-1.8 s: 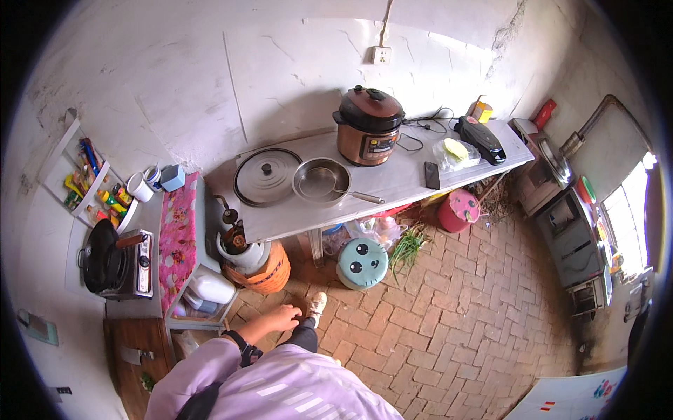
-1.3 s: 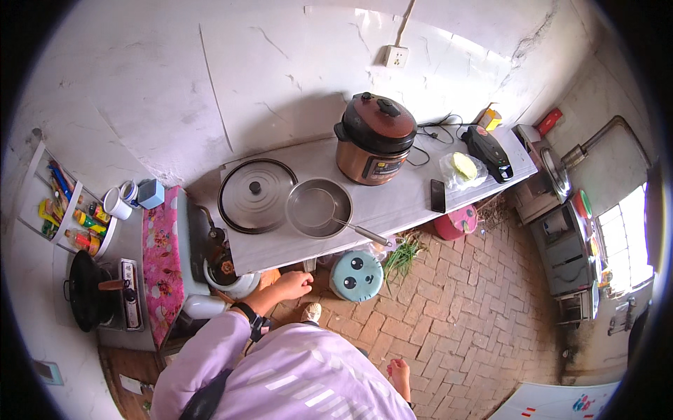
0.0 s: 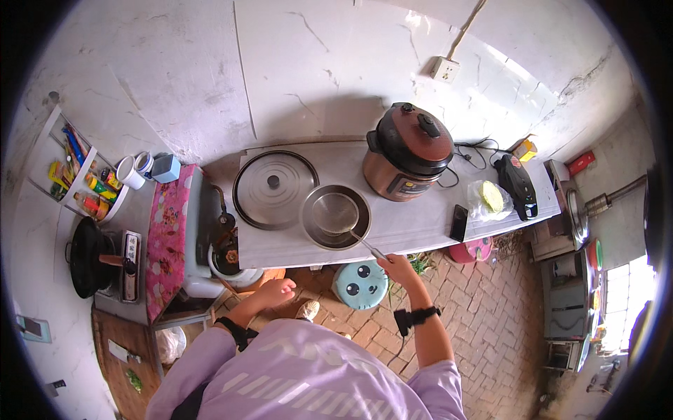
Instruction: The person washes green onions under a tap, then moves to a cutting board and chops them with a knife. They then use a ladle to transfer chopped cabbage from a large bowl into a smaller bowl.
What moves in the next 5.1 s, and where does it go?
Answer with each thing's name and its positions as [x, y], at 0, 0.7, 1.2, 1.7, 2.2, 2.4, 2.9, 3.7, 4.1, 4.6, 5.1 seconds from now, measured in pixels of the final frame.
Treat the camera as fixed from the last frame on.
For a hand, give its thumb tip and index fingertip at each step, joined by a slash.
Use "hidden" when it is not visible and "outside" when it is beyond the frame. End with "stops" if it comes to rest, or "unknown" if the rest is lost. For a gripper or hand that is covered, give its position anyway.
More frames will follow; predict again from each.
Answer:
small stainless steel bowl: [335, 217] [339, 214] [454, 292] [529, 337] [578, 298] [591, 290] [597, 294] [592, 304] [595, 325] stops
wire skimmer ladle: [348, 228] [384, 261] [497, 323] [539, 362] [574, 363] [574, 370] [586, 360] [593, 349] [603, 340] [601, 329] [598, 331]
left hand: [293, 293]/[292, 286] [315, 234]/[313, 235] [416, 296]/[413, 294] [504, 334]/[503, 332] [563, 292]/[568, 285] [584, 284]/[586, 275] [591, 286]/[595, 283] [583, 306]/[583, 304] [587, 324]/[586, 324] stops
right hand: [378, 261]/[382, 266] [396, 328]/[392, 323] [469, 387]/[471, 379] [511, 402]/[513, 400] [553, 383]/[553, 384] [556, 384]/[556, 386] [570, 379]/[570, 380] [585, 360]/[583, 360] [594, 353]/[595, 352] [593, 343]/[595, 341] [593, 344]/[592, 343]

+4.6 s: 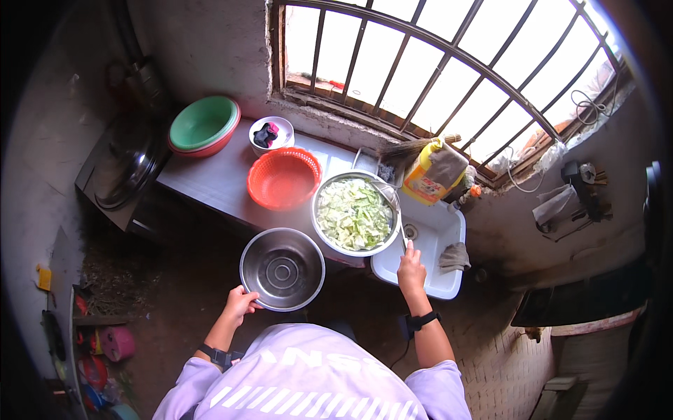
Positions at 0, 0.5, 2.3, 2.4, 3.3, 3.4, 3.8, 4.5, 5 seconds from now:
small stainless steel bowl: [282, 269] [286, 268] [306, 259] stops
wire skimmer ladle: [392, 205] [390, 219] [391, 221] [392, 221] [396, 211] [393, 212] [390, 215] [387, 215] [389, 210]
portion of chopped cabbage: [364, 212] [364, 212] [372, 200] [373, 199] [376, 187] [375, 189] [372, 194] [370, 192] [371, 186]
left hand: [257, 294]/[255, 293] [270, 299]/[267, 298] [296, 294]/[293, 295] [296, 292]/[293, 292] stops
right hand: [402, 259]/[412, 243] [410, 257]/[410, 252] [431, 250]/[422, 250] [433, 248]/[425, 249] [440, 239]/[432, 241] [437, 240]/[431, 243] [432, 242]/[426, 244] [428, 240]/[425, 243] [432, 236]/[424, 238]

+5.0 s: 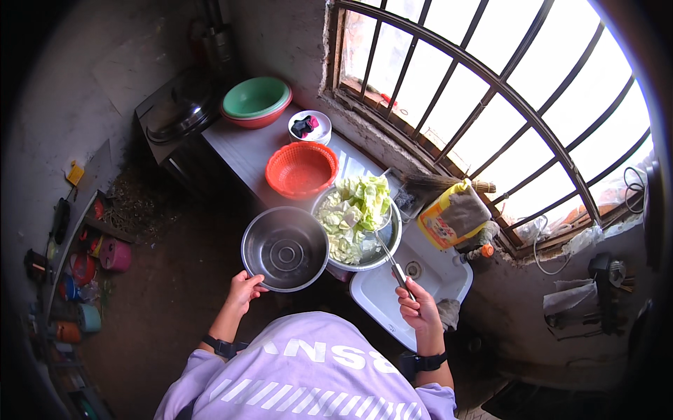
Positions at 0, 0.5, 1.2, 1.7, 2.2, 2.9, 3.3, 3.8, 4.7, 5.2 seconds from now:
wire skimmer ladle: [375, 232] [370, 239] [370, 243] [372, 246] [370, 242] [369, 245] [370, 243] [369, 245] [374, 233] [373, 239]
portion of chopped cabbage: [367, 202] [361, 212] [361, 215] [363, 217] [362, 214] [360, 216] [364, 215] [363, 218] [366, 205] [364, 211]

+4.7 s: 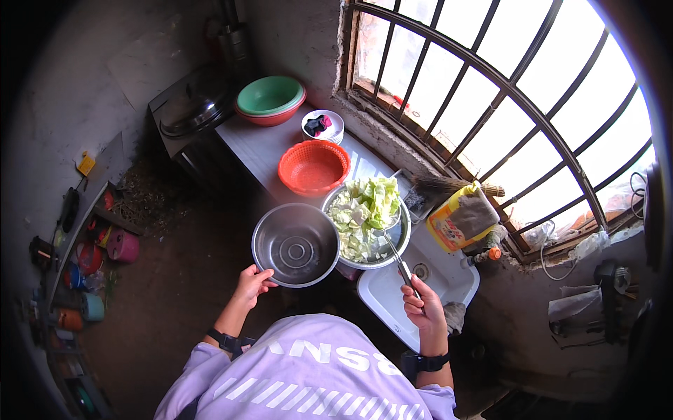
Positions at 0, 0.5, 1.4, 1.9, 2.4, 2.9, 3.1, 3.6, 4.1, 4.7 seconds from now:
small stainless steel bowl: [296, 245] [297, 244] [296, 233] [293, 229] [326, 216] [356, 221] [357, 222] [298, 216] [272, 213] [283, 214]
wire skimmer ladle: [384, 232] [382, 239] [382, 238] [377, 231] [381, 230] [378, 231] [403, 211] [397, 229] [372, 235] [358, 234]
portion of chopped cabbage: [376, 203] [375, 210] [375, 211] [371, 203] [372, 202] [353, 228] [358, 226] [300, 219] [274, 216] [285, 217]
left hand: [271, 270]/[268, 271] [272, 269]/[269, 270] [267, 254]/[264, 255] [264, 247]/[261, 248] [298, 226]/[296, 227] [326, 229]/[322, 228] [325, 230]/[321, 228] [265, 232]/[263, 230] [244, 236]/[240, 237] [252, 233]/[249, 233]
right hand: [417, 277]/[409, 277] [412, 278]/[405, 280] [413, 277]/[408, 279] [405, 278]/[401, 281] [398, 295]/[391, 284] [378, 305]/[392, 283] [390, 298]/[407, 280] [392, 278]/[406, 264] [375, 268]/[373, 266] [371, 276]/[368, 277]

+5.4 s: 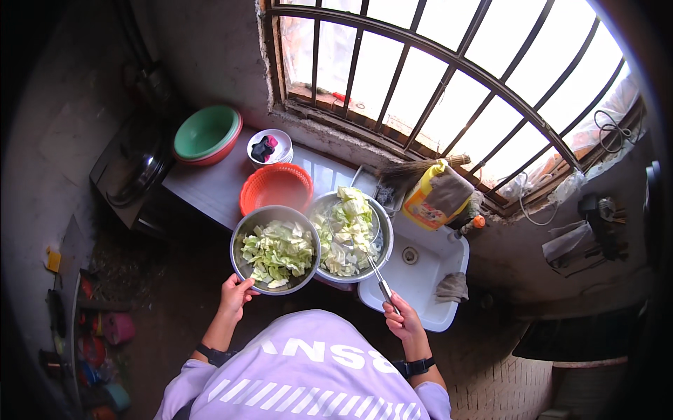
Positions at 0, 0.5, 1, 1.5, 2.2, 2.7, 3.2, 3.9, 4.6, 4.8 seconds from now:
small stainless steel bowl: [276, 250] [278, 251] [282, 253] [283, 254] [286, 255] stops
portion of chopped cabbage: [277, 252] [280, 253] [283, 255] [284, 257] [287, 258] stops

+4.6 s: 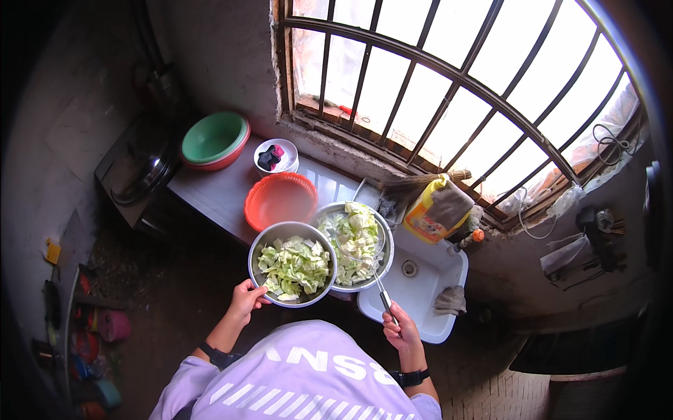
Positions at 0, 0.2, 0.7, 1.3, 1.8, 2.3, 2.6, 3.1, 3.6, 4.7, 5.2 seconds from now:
small stainless steel bowl: [292, 265] [293, 264] [294, 264] [294, 265] [292, 265] [292, 266] [293, 265] [336, 243] [353, 241] [251, 261] [256, 263]
wire skimmer ladle: [371, 265] [373, 263] [373, 263] [373, 263] [372, 263] [372, 263] [373, 263] [388, 249] [394, 242] [369, 262] [342, 257]
portion of chopped cabbage: [294, 268] [295, 267] [296, 269] [295, 268] [294, 269] [294, 269] [294, 269] [332, 249] [350, 250] [251, 266] [255, 269]
portion of chopped cabbage: [357, 232] [359, 231] [361, 233] [360, 233] [360, 234] [359, 234] [359, 234] [368, 218] [357, 241] [251, 258] [257, 262]
left hand: [266, 288]/[262, 287] [266, 287]/[263, 287] [268, 287]/[264, 288] [268, 288]/[264, 288] [266, 289]/[263, 289] [266, 288]/[262, 289] [267, 288]/[264, 288] [309, 260]/[306, 260] [328, 260]/[325, 259] [238, 297]/[235, 295] [239, 299]/[235, 297]

